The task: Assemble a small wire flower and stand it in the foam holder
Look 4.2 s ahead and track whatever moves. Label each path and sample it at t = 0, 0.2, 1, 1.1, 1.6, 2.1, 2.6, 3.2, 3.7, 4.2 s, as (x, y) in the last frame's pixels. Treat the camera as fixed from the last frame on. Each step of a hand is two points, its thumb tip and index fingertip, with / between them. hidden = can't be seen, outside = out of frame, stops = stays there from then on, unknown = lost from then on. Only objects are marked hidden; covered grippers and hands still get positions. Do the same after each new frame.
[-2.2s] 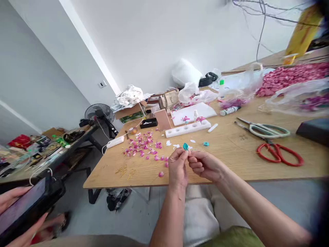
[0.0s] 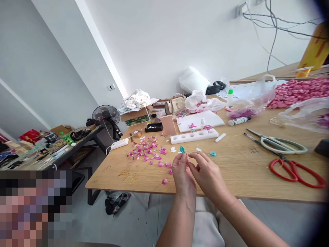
teal wire flower: (182, 150) (184, 149) (187, 152) (189, 153) (193, 151) (199, 153) (198, 151) (193, 149) (190, 149) (186, 150)
right hand: (190, 161)/(185, 159) (191, 158)/(185, 160) (191, 158)/(196, 166) (190, 158)/(197, 167) (197, 160)/(193, 156) (196, 155)/(202, 161) (195, 153)/(204, 159) (191, 151)/(197, 157) (187, 150)/(196, 157) (184, 151)/(188, 156)

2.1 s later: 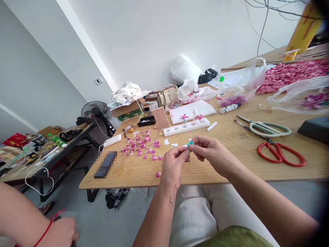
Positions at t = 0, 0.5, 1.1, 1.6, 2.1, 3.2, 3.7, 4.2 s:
teal wire flower: (190, 143) (189, 142) (184, 140) (182, 141) (178, 142) (174, 148) (175, 156) (175, 160)
left hand: (192, 150)/(193, 149) (187, 150)/(189, 149) (182, 146)/(184, 148) (179, 147)/(180, 148) (182, 147)/(182, 149) (181, 150)/(179, 156) (186, 160)/(180, 163) (185, 161)/(178, 167)
right hand: (187, 146)/(193, 152) (186, 144)/(195, 150) (182, 142)/(189, 148) (178, 142)/(187, 148) (176, 143)/(180, 147) (178, 157)/(181, 162) (185, 162)/(186, 165) (192, 148)/(195, 152)

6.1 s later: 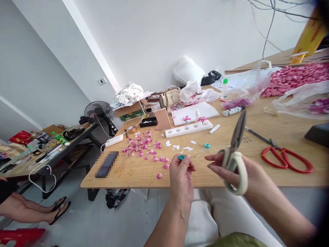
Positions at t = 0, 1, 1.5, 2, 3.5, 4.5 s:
teal wire flower: (181, 157) (180, 156) (176, 157) (178, 156) (174, 157) (177, 158)
white-handled scissors: (235, 159) (250, 180) (242, 191) (233, 204) (222, 204) (214, 198)
left hand: (192, 155)/(187, 162) (187, 157)/(184, 160) (182, 158)/(179, 163) (184, 157)/(181, 162) (178, 154)/(180, 159) (182, 155)/(184, 162)
right hand: (211, 165)/(213, 161) (228, 172)/(228, 180) unknown

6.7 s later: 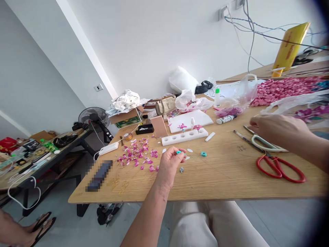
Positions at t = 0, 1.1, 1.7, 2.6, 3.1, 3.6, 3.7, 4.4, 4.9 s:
teal wire flower: (179, 152) (186, 152) (184, 150) (184, 152) (187, 153) (186, 150) (187, 150) (194, 156) (193, 151)
left hand: (184, 153)/(186, 155) (190, 153)/(190, 157) (191, 150)/(190, 154) (189, 152)/(188, 155) (193, 155)/(190, 157) (192, 152)/(189, 155) (192, 151)/(190, 155) (199, 160)/(195, 160) (199, 155)/(195, 157)
right hand: (243, 119)/(256, 129) (196, 153)/(200, 160) (199, 156)/(197, 157) (205, 156)/(203, 157) (199, 161)/(204, 166) (209, 155)/(206, 151) (203, 160)/(200, 154) (203, 166)/(210, 172) (217, 162)/(221, 169)

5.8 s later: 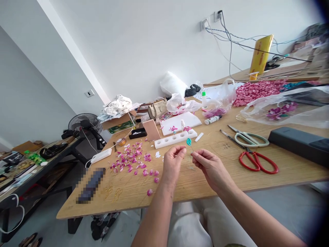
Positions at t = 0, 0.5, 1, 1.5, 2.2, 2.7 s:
teal wire flower: (189, 141) (176, 143) (181, 137) (182, 129) (180, 132) (190, 123)
left hand: (186, 148)/(186, 147) (184, 145)/(181, 152) (189, 141)/(187, 146) (191, 139)/(191, 138) (190, 136)/(188, 139) (187, 158)/(186, 159)
right hand: (191, 152)/(195, 160) (195, 162)/(191, 163) (192, 152)/(191, 158) (196, 144)/(196, 147) (191, 143)/(190, 145) (194, 134)/(197, 138)

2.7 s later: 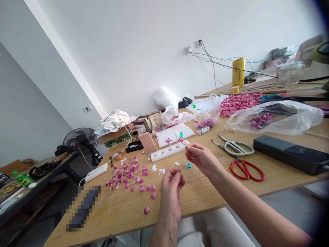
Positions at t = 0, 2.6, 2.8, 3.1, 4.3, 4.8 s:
white-handled scissors: (235, 147) (205, 188) (203, 187) (202, 186) hidden (205, 187)
left hand: (181, 170)/(180, 171) (171, 163)/(169, 167) (172, 163)/(170, 167) (173, 163)/(171, 166) (177, 164)/(173, 168) (177, 165)/(174, 168)
right hand: (185, 146)/(189, 149) (196, 186)/(206, 195) (195, 184)/(206, 192) (195, 184)/(206, 192) unknown

